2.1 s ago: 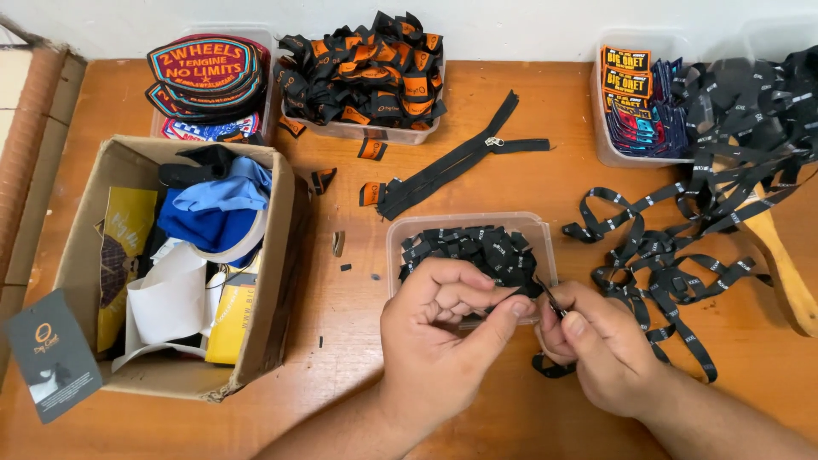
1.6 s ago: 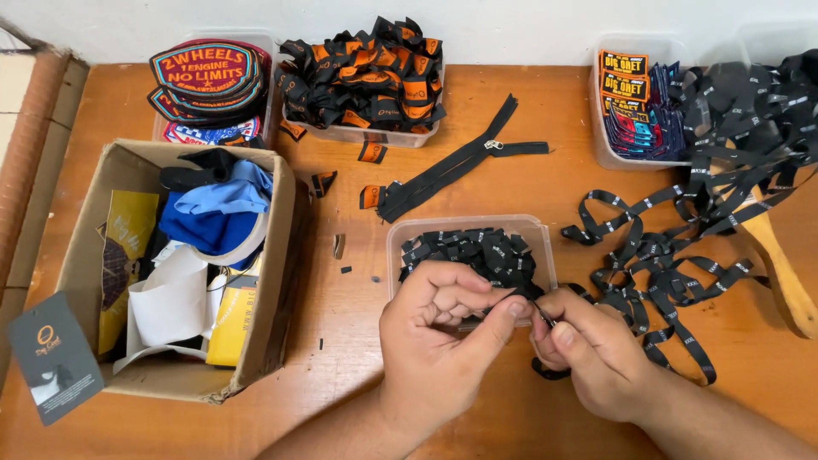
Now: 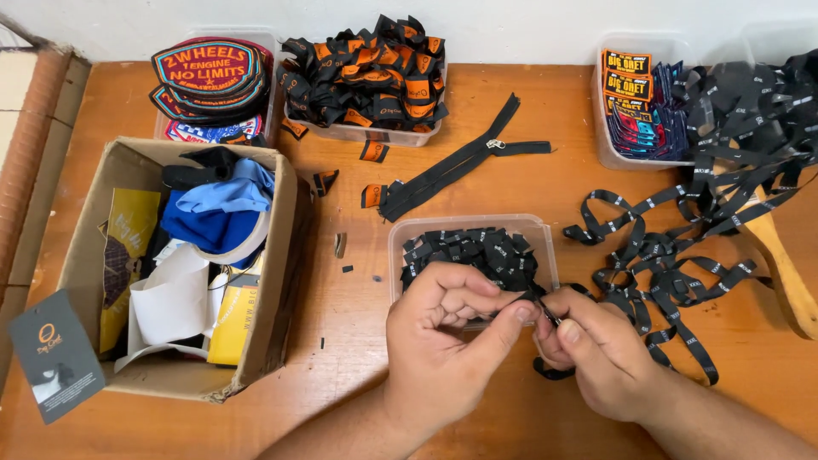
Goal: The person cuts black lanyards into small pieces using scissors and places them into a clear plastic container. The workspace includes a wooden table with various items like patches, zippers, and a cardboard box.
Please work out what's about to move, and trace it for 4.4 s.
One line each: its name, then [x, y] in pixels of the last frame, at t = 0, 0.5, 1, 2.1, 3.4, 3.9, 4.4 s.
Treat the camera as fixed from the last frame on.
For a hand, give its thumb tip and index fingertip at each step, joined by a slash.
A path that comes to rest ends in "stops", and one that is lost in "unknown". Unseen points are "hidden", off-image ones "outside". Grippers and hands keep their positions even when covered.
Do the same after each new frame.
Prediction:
thread snip scissors: [551, 317] [552, 318] [551, 318] [558, 310] [759, 228] [808, 209] [770, 183]
long tangled black printed ribbon: [656, 262] [656, 262] [656, 262] [656, 262] [629, 312] [649, 312] [664, 298]
right hand: [565, 325]/[546, 341] [565, 325]/[544, 343] [562, 325]/[542, 343] [572, 319]/[542, 334] [719, 218]/[717, 239] [773, 193]/[762, 205] [720, 166]/[750, 180]

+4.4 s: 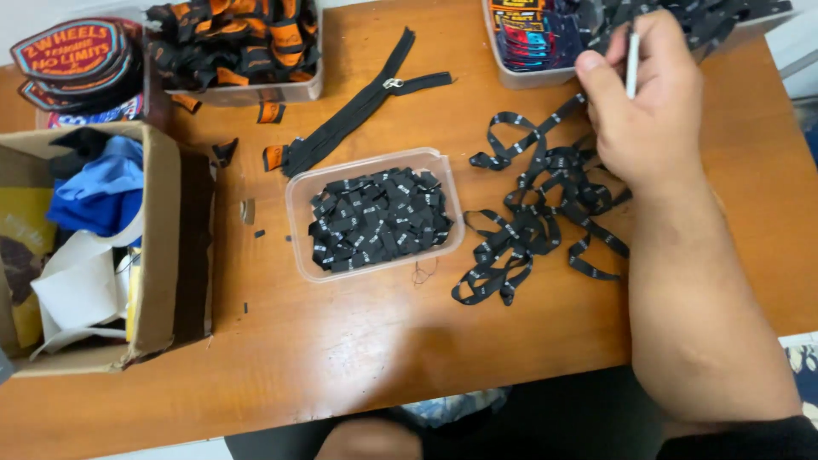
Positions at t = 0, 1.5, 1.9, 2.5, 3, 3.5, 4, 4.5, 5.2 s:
thread snip scissors: [633, 61] [578, 102] [516, 173] [589, 83] [612, 72] [564, 143] [614, 139] [587, 147] [572, 169]
long tangled black printed ribbon: [552, 198] [579, 190] [561, 223] [575, 167] [575, 168] [566, 172] [557, 173] [544, 214] [539, 205]
left hand: outside/[390, 459] [521, 251]/[531, 231] [503, 248]/[523, 223] [519, 286]/[530, 284] [530, 260]/[545, 238] [550, 270]/[553, 238] [540, 261]/[551, 239] [534, 267]/[508, 206] [503, 232]/[474, 211]
right hand: [587, 53]/[614, 62] [542, 125]/[566, 109] [529, 211]/[539, 189] [576, 99]/[600, 108] [601, 74]/[614, 75] [562, 181]/[584, 165] [555, 175]/[608, 152] [503, 193]/[570, 163] [487, 212]/[555, 187]

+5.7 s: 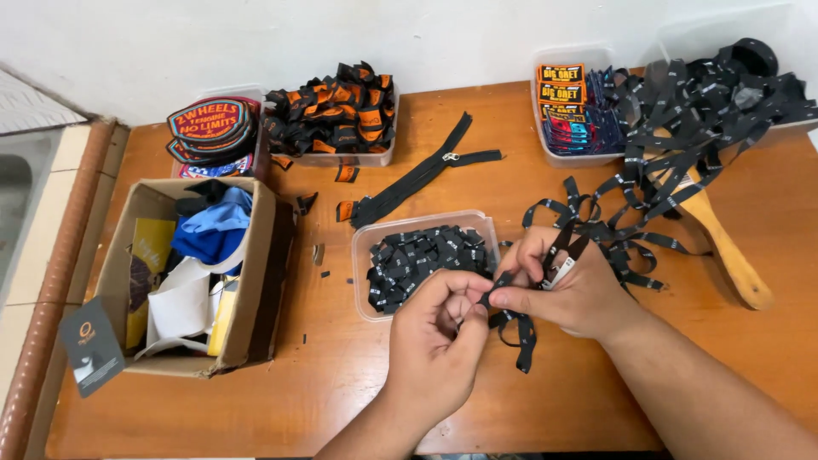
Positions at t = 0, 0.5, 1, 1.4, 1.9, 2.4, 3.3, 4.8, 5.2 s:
thread snip scissors: [564, 264] [523, 303] [500, 329] [481, 356] [482, 367] [472, 377] [476, 389] stops
long tangled black printed ribbon: [601, 236] [562, 249] [542, 259] [526, 267] [528, 267] [521, 269] stops
left hand: [479, 305]/[491, 293] [449, 344]/[451, 334] [417, 342]/[421, 341] [422, 352]/[428, 356] [422, 357]/[430, 361] [418, 372]/[426, 372] [427, 378]/[432, 377] stops
right hand: [494, 297]/[540, 281] [470, 339]/[488, 316] [502, 333]/[474, 340] [486, 368]/[463, 360] [486, 378]/[475, 387] [476, 388]/[476, 405] [477, 398]/[479, 406] stops

